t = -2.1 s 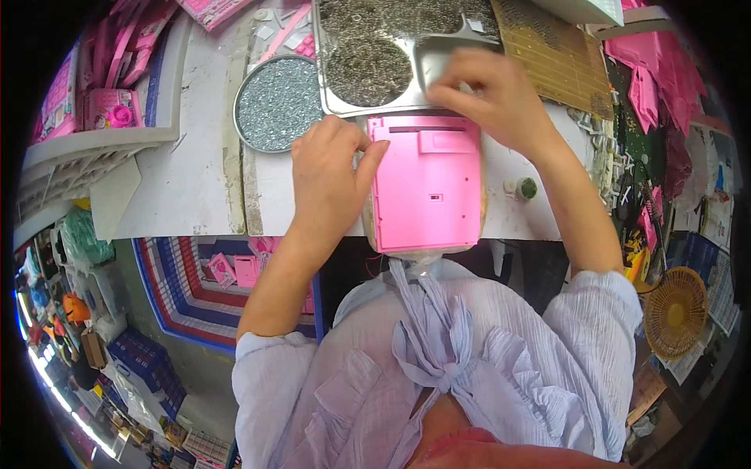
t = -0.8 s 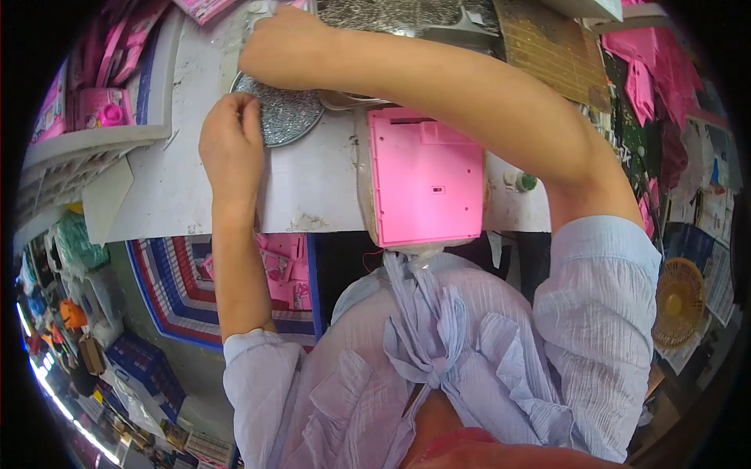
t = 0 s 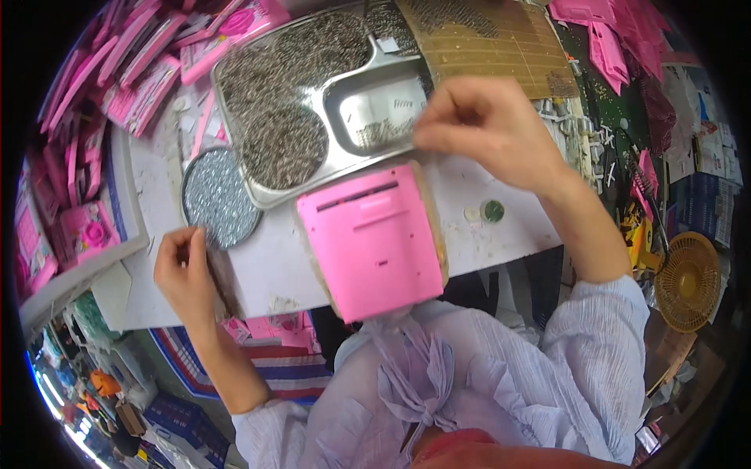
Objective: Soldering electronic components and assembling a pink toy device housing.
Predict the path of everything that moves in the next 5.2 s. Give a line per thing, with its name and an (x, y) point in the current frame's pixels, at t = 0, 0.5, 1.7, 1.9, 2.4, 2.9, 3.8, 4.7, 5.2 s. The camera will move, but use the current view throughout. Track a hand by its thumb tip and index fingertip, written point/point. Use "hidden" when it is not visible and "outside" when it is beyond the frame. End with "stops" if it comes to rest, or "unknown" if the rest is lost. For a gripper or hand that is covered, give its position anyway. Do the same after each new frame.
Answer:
gray electric screwdriver: hidden hidden hidden hidden hidden (437, 150) (510, 305) (547, 359) (520, 366)
left hand: (196, 231)/(194, 236) (235, 277)/(232, 284) (342, 292)/(336, 287) (403, 280)/(404, 275) (408, 280)/(407, 273) (384, 293)/(373, 291) (229, 198)/(219, 195) (384, 286)/(381, 283) (385, 288)/(385, 282)
right hand: (416, 140)/(420, 136) (444, 202)/(454, 192) (413, 239)/(410, 222) (422, 235)/(419, 219) (480, 189)/(487, 168) (428, 69)/(363, 52) (476, 332)/(465, 265) (466, 370)/(482, 341) (429, 351)/(448, 337)

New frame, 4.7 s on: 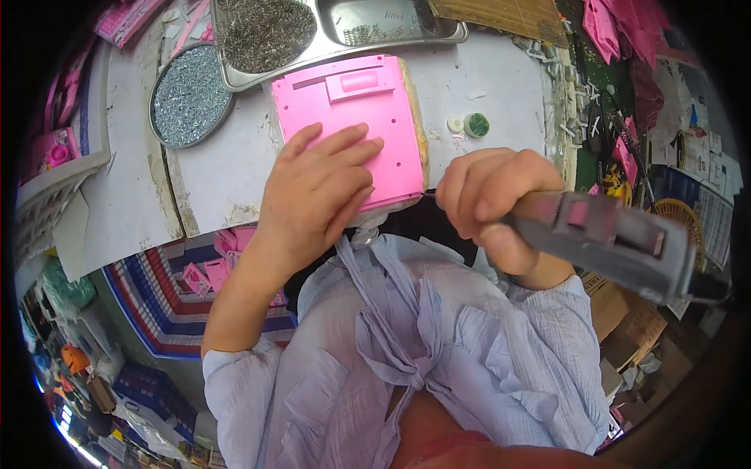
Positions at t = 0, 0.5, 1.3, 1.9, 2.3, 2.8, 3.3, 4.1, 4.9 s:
gray electric screwdriver: (569, 231) (542, 232) (557, 3) (568, 15) outside outside outside (244, 74) (333, 219)
left hand: (358, 185)/(356, 177) (360, 189)/(360, 181) (362, 193)/(361, 188) (351, 172)/(350, 161) (328, 168)/(321, 156) (312, 166)/(318, 155) (314, 164)/(315, 157) (300, 163)/(284, 147) (248, 142)/(235, 144)
right hand: (469, 249)/(486, 212) (421, 221)/(445, 205) (437, 30)/(461, 42) (547, 145)/(485, 59) (354, 134)/(343, 76) (226, 34)/(253, 26) (223, 108)/(259, 79) (235, 196)/(232, 129) (260, 236)/(261, 220)

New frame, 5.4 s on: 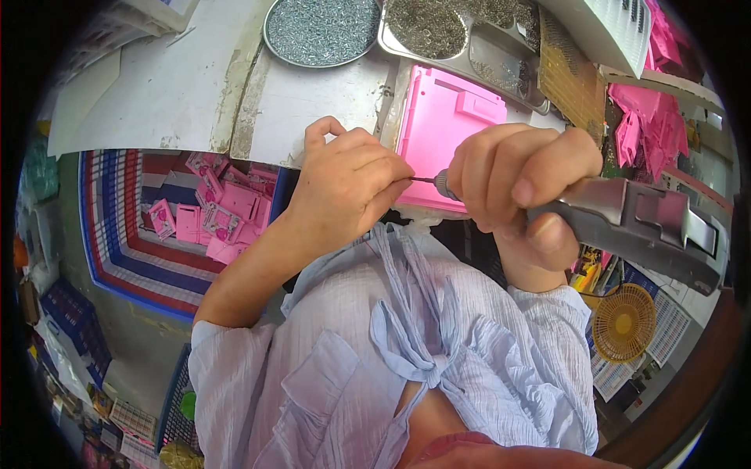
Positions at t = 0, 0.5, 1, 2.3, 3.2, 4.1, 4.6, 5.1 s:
pink toy housing with back cover: (448, 138) (448, 138) (448, 138) (449, 144) (207, 193) hidden hidden hidden
gray electric screwdriver: (604, 217) (598, 241) (514, 284) (620, 225) (649, 222) (665, 146) (666, 104) (666, 104)
left hand: (402, 186)/(408, 175) (396, 193)/(409, 177) (387, 197)/(421, 174) (449, 158)/(469, 140) (203, 209)/(202, 214) unknown
right hand: (545, 254)/(533, 190) (533, 264)/(529, 208) (407, 238)/(423, 227) (560, 197)/(559, 192) (663, 219)/(667, 207) (635, 148)/(623, 98) (627, 133)/(679, 136) (614, 112)/(583, 53)

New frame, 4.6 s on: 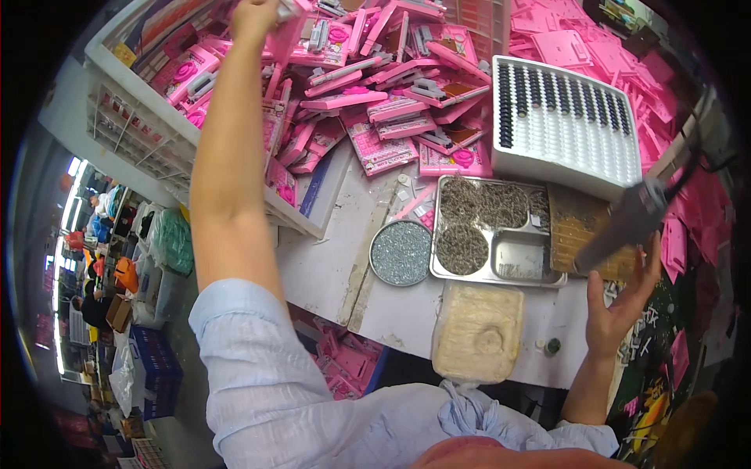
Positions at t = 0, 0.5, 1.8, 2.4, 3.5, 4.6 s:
open pink toy housing with circuit board: (285, 28) (515, 272) (483, 327) stops
left hand: (266, 1)/(263, 5) (496, 249)/(491, 208) (450, 374)/(459, 359) (452, 373)/(461, 359) (453, 375)/(463, 358) (482, 401)/(482, 392)
right hand: (595, 277)/(649, 238) (529, 284)/(519, 249) (503, 321)/(502, 316) (504, 324)/(504, 317) (507, 323)/(504, 315) (490, 339)/(502, 322)

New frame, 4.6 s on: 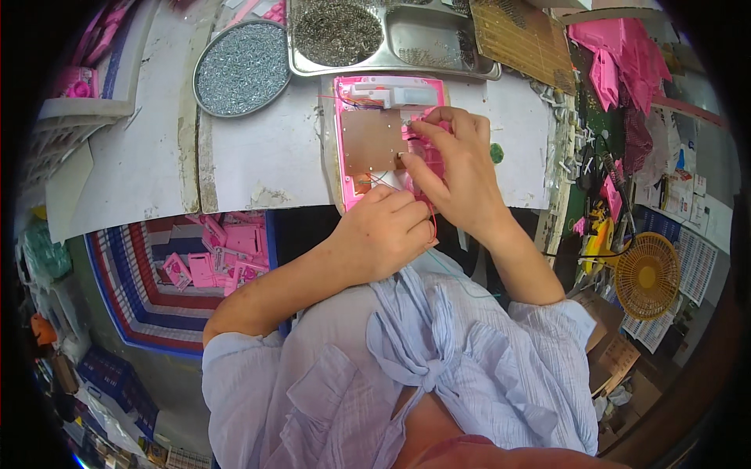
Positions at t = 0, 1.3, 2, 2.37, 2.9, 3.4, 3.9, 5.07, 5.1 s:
left hand: (423, 246)/(420, 234) (354, 267)/(353, 260) (349, 225)/(347, 211) (346, 229)/(348, 216) (346, 233)/(349, 220) (349, 229)/(350, 214) (346, 228)/(345, 211) (338, 223)/(347, 205) (336, 221)/(346, 203)
right hand: (410, 158)/(420, 130) (361, 223)/(361, 206) (403, 177)/(408, 146) (414, 170)/(413, 134) outside (578, 22)/(569, 17) (421, 191)/(419, 173) (405, 203)/(404, 184) (404, 203)/(403, 185)

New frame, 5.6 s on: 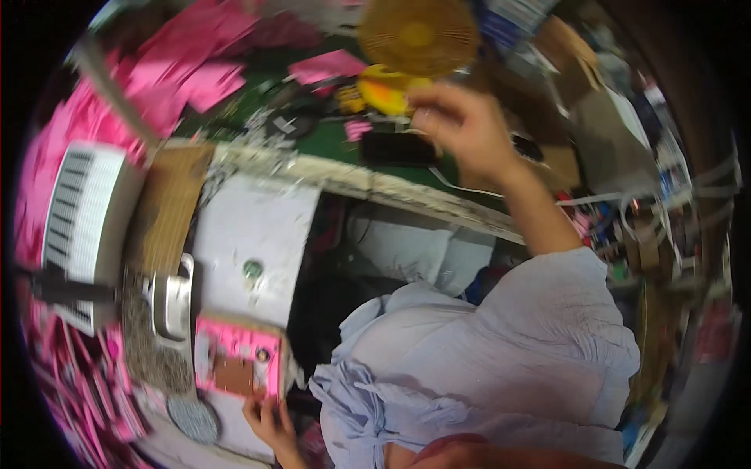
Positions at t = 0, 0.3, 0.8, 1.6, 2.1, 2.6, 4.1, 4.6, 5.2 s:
handful of small white plastic parts: hidden hidden hidden hidden hidden (537, 120) (234, 231) (224, 215) (224, 215)
left hand: (278, 402)/(269, 397) (270, 392)/(261, 386) (264, 392)/(254, 386) (263, 397)/(253, 392) (272, 393)/(262, 388) (272, 394)/(263, 389) (298, 396)/(286, 392) (299, 394)/(286, 391) (188, 311)/(181, 315)
right hand: (416, 121)/(410, 103) (524, 142)/(520, 138) (484, 153)/(479, 137) (486, 157)/(483, 144) (490, 146)/(491, 131) (525, 106)/(523, 106) (241, 221)/(212, 219) (210, 280)/(200, 281) (179, 262)/(165, 256)

